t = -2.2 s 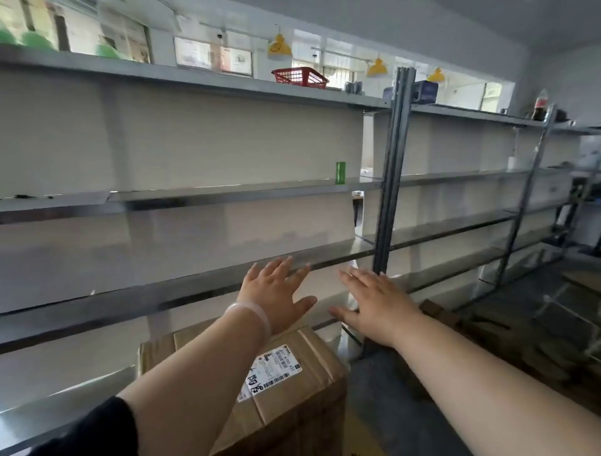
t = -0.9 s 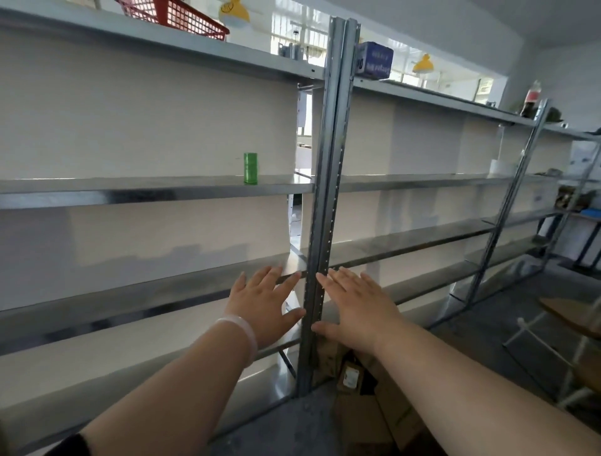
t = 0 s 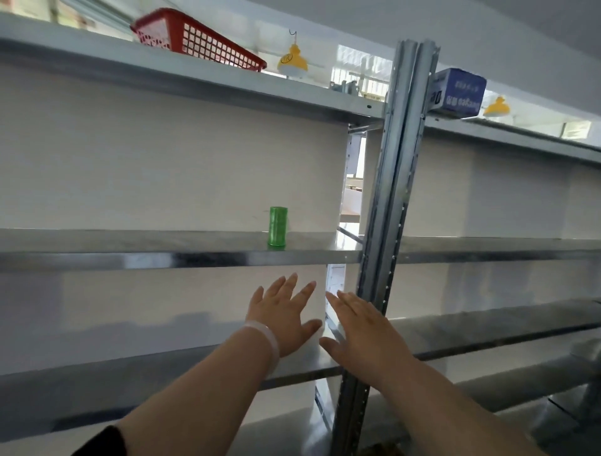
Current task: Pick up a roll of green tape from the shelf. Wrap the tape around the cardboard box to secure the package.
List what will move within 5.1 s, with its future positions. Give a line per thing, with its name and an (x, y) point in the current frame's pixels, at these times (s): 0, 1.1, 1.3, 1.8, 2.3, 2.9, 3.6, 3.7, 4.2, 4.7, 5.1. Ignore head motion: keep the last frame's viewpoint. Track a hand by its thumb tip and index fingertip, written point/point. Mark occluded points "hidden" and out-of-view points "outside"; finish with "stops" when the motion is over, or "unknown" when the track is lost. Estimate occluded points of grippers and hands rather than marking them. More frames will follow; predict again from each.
green tape roll: (277, 228) (282, 224) (278, 222) (212, 245) (70, 419) hidden hidden hidden hidden hidden hidden
left hand: (319, 315)/(312, 274) (289, 240)/(273, 209) (285, 234)/(268, 211) (232, 249)/(184, 224) (105, 403)/(48, 385) unknown
right hand: (317, 334)/(326, 286) (292, 227)/(284, 214) (291, 224)/(279, 214) (239, 245)/(223, 236) (86, 394)/(69, 396) unknown

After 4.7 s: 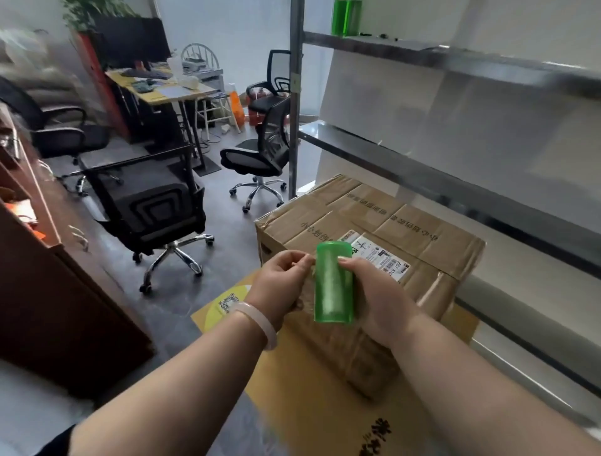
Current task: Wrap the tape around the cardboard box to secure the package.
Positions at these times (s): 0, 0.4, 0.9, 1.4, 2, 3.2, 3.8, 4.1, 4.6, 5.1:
green tape roll: (333, 282) (334, 299) (273, 311) (259, 308) (256, 297) (265, 294) (273, 314) (264, 313) (270, 311) (275, 309)
left hand: (310, 256)/(316, 263) (311, 260)/(314, 268) (259, 266)/(261, 274) (258, 267)/(261, 275) (239, 269)/(243, 281) (250, 298)/(267, 271) (239, 289)/(252, 292) (246, 276)/(257, 277) (241, 284)/(243, 286) (243, 251)/(247, 257)
right hand: (335, 262)/(320, 262) (311, 285)/(322, 275) (261, 307)/(284, 290) (249, 299)/(278, 288) (245, 308)/(264, 273) (274, 305)/(271, 280) (269, 316)/(276, 312) (246, 320)/(276, 300) (246, 314)/(284, 298) (253, 304)/(293, 291)

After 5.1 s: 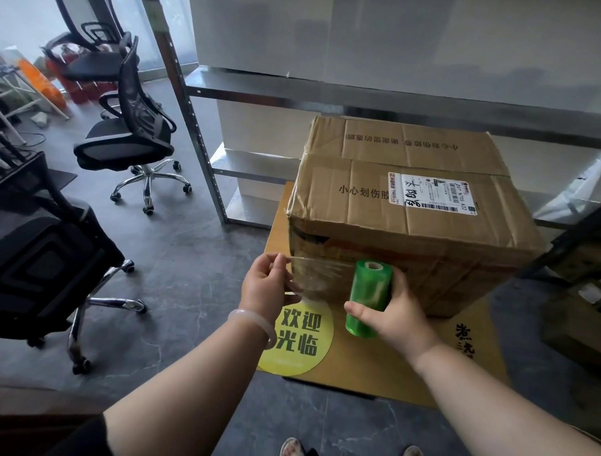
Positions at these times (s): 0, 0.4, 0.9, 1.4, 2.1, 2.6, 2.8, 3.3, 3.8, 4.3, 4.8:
green tape roll: (369, 297) (369, 282) (368, 280) (368, 280) (368, 278) (368, 278) (367, 279) (371, 289) (376, 294) (371, 273) (370, 271)
left hand: (280, 256)/(291, 261) (281, 241)/(288, 253) (287, 238)/(281, 261) (321, 276)/(295, 246) (297, 268)/(290, 259) (297, 271)/(295, 268) (299, 268)/(301, 263) (280, 256)/(285, 255) (277, 246)/(286, 251) (279, 233)/(289, 241) (281, 238)/(286, 245)
right hand: (344, 307)/(370, 268) (341, 297)/(375, 262) (337, 296)/(371, 262) (337, 299)/(369, 265) (339, 296)/(373, 263) (338, 295)/(373, 261) (338, 296)/(374, 261) (342, 299)/(380, 265) (349, 294)/(385, 263) (343, 282)/(380, 257) (342, 281)/(379, 254)

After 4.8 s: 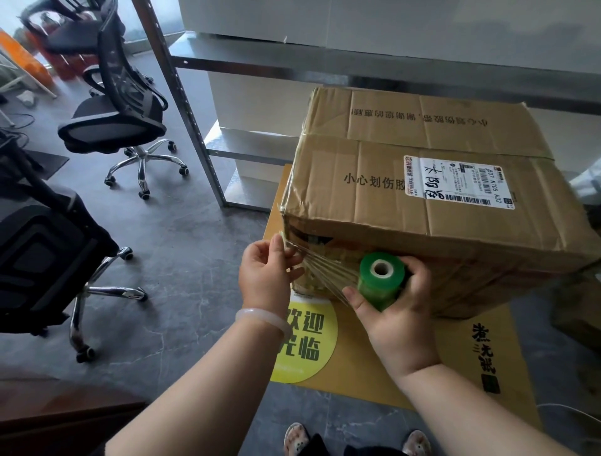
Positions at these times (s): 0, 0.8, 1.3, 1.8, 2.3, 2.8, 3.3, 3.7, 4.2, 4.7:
green tape roll: (380, 280) (381, 281) (381, 281) (385, 297) (417, 300) (464, 304) (499, 316) (589, 330) outside outside
left hand: (276, 237)/(281, 246) (324, 276)/(298, 245) (331, 298)/(308, 266) (391, 312)/(357, 277) (450, 292)/(387, 270) (527, 309)/(403, 289) (537, 306)/(433, 292) outside/(482, 312) outside/(528, 299) outside/(523, 262)
right hand: (347, 292)/(392, 260) (344, 295)/(392, 262) (343, 294)/(389, 262) (362, 317)/(379, 265) (402, 321)/(423, 278) (458, 324)/(466, 282) (525, 358)/(520, 283) outside outside outside

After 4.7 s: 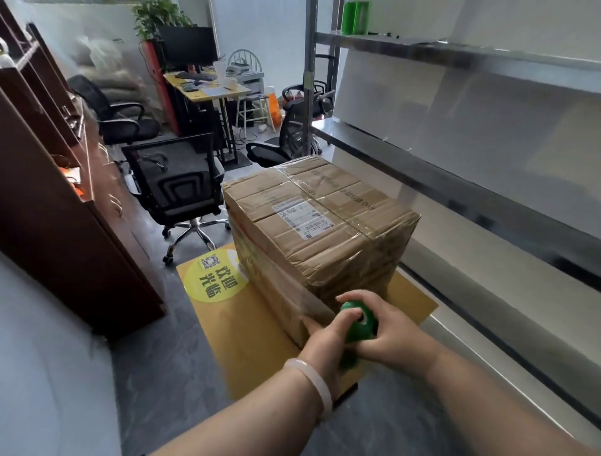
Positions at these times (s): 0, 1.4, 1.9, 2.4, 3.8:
green tape roll: (356, 324) (421, 268) (413, 244) (409, 251) (415, 274)
left hand: (363, 310)/(332, 311) (423, 252)/(348, 278) (410, 241)/(366, 278) (411, 244)/(357, 271) (411, 262)/(373, 298)
right hand: (349, 347)/(336, 298) (429, 288)/(409, 258) (436, 259)/(405, 234) (435, 256)/(399, 243) (441, 251)/(401, 261)

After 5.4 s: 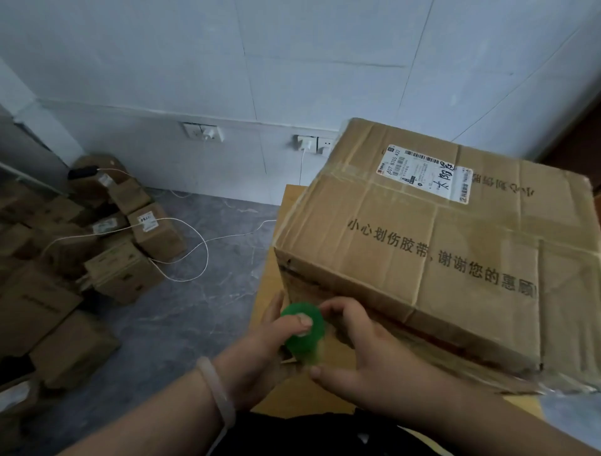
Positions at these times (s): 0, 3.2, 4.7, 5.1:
green tape roll: (302, 331) outside outside outside
left hand: (314, 333)/(305, 299) outside unknown
right hand: (302, 375)/(311, 311) outside outside outside

